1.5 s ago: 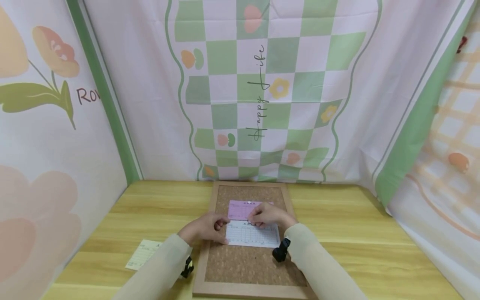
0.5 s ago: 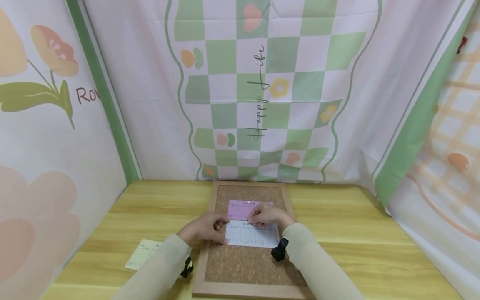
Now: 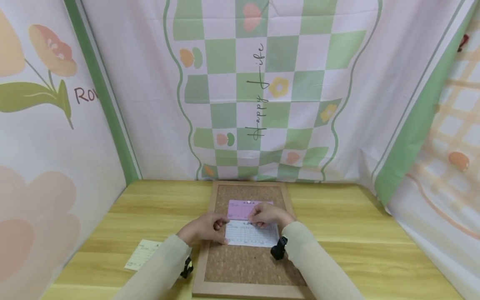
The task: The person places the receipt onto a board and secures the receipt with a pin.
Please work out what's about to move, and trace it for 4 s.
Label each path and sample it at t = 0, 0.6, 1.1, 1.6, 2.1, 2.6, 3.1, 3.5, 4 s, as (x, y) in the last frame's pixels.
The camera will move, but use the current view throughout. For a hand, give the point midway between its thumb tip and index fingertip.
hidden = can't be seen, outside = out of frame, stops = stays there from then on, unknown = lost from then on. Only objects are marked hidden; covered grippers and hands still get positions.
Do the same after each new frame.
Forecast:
right hand: (260, 220) (261, 221) (260, 222) (260, 221) (261, 219) (267, 218) (275, 215) (284, 212) (297, 211)

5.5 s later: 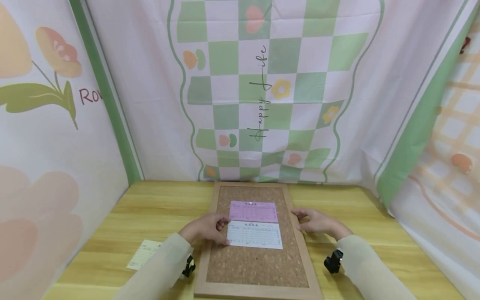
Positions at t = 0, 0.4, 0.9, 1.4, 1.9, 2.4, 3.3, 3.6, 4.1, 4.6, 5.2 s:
yellow paper receipt: (149, 254) (149, 254) (149, 254) (149, 254) (149, 254) (149, 254) (162, 258) (162, 258) (162, 258) stops
left hand: (240, 232) (238, 231) (235, 232) (213, 234) (197, 235) (180, 241) (166, 244) (165, 245) (164, 250) stops

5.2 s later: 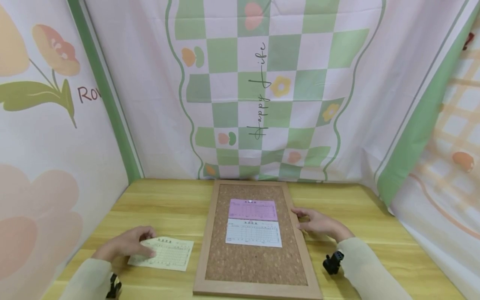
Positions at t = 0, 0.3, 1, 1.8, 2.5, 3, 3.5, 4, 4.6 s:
yellow paper receipt: (162, 253) (163, 252) (160, 249) (166, 238) (169, 232) (173, 230) (178, 226) (188, 226) (203, 226)
left hand: (165, 248) (164, 247) (159, 239) (164, 227) (166, 221) (170, 218) (176, 216) (186, 216) (201, 215)

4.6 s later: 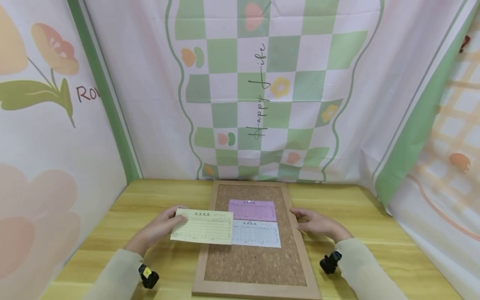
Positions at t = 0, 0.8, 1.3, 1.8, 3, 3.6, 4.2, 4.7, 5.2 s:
yellow paper receipt: (203, 227) (217, 228) (225, 229) (231, 231) (243, 234) (245, 233) (247, 236) (248, 242) (251, 251)
left hand: (200, 215) (215, 217) (221, 218) (227, 219) (238, 222) (238, 220) (235, 228) (232, 236) (232, 245)
right hand: (302, 218) (303, 218) (302, 219) (299, 220) (282, 234) (284, 234) (286, 235) (290, 242) (292, 248)

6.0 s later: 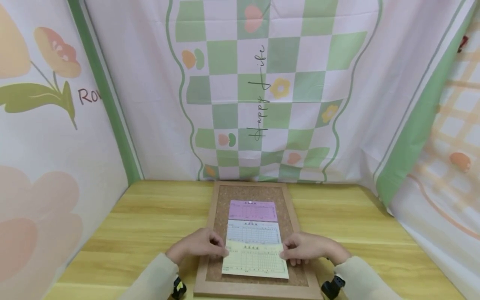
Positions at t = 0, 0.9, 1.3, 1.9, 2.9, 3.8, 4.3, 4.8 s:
right hand: (295, 257) (294, 260) (294, 261) (294, 261) (294, 260) (315, 245) (333, 254) (337, 256)

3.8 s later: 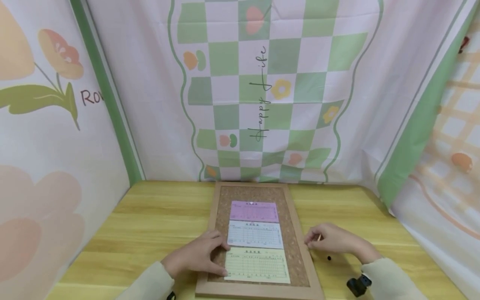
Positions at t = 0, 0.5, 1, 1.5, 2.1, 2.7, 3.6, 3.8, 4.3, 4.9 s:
black thumbtack: (329, 258) (329, 258) hidden hidden (327, 258) (322, 253) (307, 244) (301, 244) (289, 244) (277, 242)
right hand: (317, 245) (335, 254) (339, 257) (339, 258) (336, 256) (331, 252) (316, 242) (311, 242) (299, 242) (287, 240)

